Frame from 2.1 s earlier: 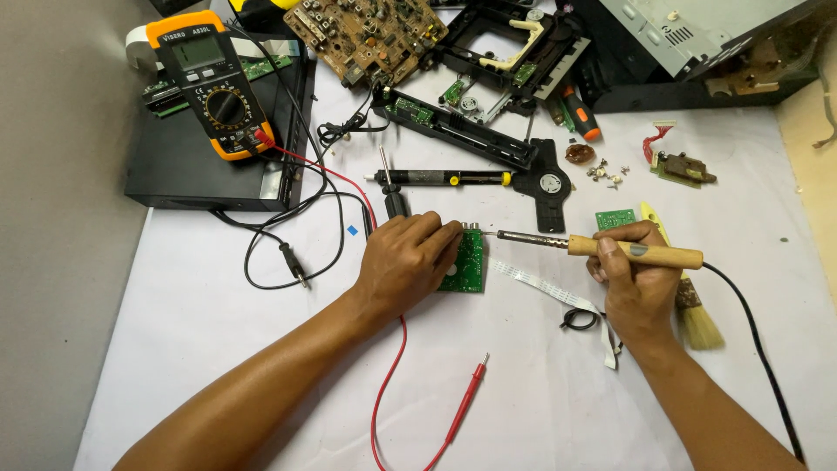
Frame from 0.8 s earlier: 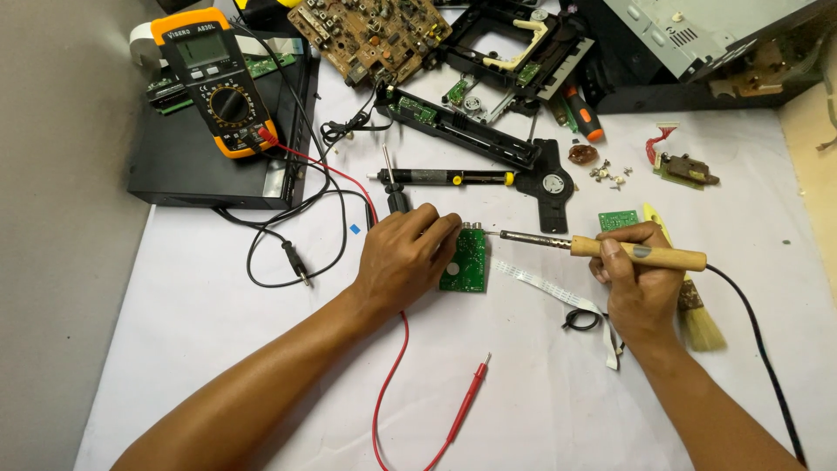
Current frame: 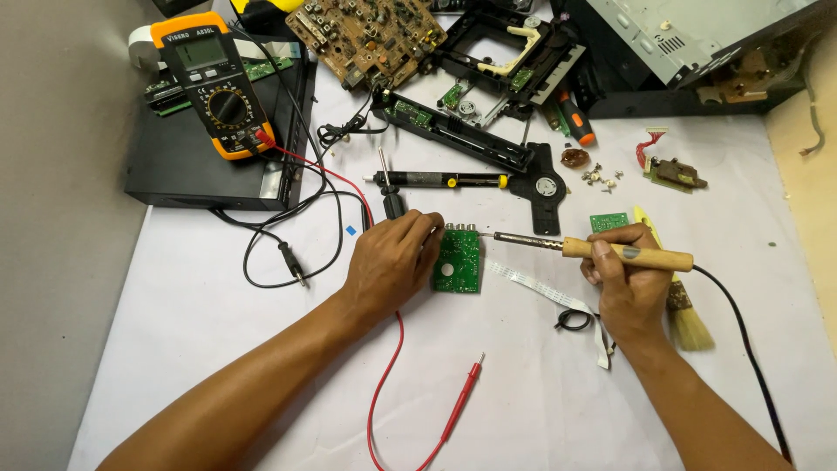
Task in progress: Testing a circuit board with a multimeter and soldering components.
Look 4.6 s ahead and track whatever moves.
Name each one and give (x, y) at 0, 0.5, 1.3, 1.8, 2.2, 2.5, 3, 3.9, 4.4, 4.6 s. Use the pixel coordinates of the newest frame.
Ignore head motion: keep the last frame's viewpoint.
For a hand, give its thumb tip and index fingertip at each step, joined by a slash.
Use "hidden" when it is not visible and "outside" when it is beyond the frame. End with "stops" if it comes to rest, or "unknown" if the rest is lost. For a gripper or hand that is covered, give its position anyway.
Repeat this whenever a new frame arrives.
wooden-handled soldering iron: (585, 250) (586, 249) (587, 248) (586, 248) (587, 247) (600, 240) (651, 212) (668, 193) stops
left hand: (437, 229)/(442, 227) (429, 228)/(434, 221) (436, 229)/(435, 224) (430, 228)/(438, 223) (430, 228)/(439, 222) (431, 224)/(432, 223) (428, 222)/(428, 216) (423, 223)/(421, 222) stops
right hand: (599, 240)/(593, 242) (602, 240)/(597, 241) (602, 241)/(596, 241) (603, 239)/(596, 239) (603, 240)/(597, 240) (627, 233)/(616, 239) (683, 210)/(672, 214) (689, 194)/(694, 199) (693, 195)/(697, 199) (697, 193)/(701, 199)

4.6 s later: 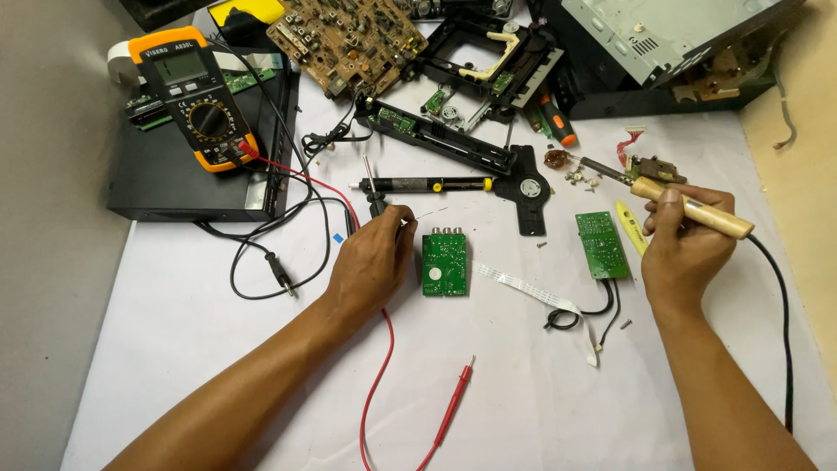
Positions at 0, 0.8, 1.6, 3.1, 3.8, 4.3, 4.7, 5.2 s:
wooden-handled soldering iron: (651, 191) (583, 245) (569, 252) (563, 254) stops
thin solder wire: (432, 212) (431, 235) (443, 236) stops
left hand: (412, 226)/(407, 225) (418, 236)/(415, 235) (425, 238)/(423, 242) (428, 243)/(429, 240) stops
right hand: (675, 189)/(680, 195) (607, 238)/(600, 243) (587, 244)/(582, 250) (578, 246)/(572, 247) stops

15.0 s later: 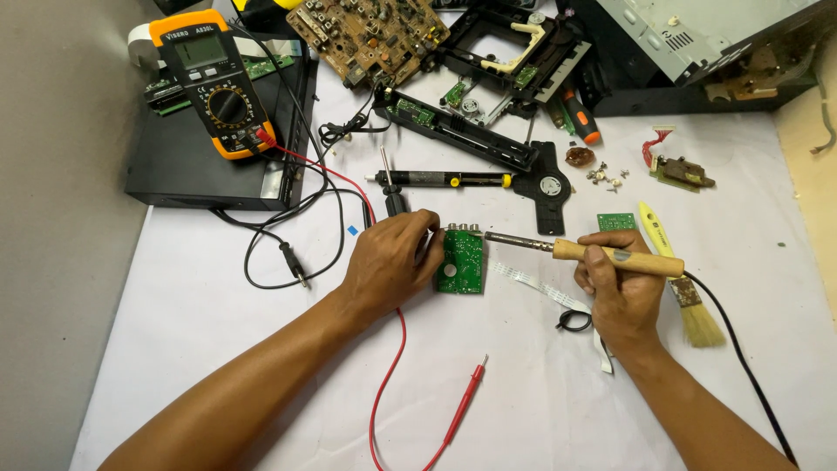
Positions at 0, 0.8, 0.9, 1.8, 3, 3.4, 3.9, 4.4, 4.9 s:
wooden-handled soldering iron: (575, 251) (579, 249) (576, 248) (562, 256) stops
right hand: (592, 247)/(585, 247) (599, 246)/(588, 243) (597, 247)/(586, 244) (576, 253)/(572, 245) stops

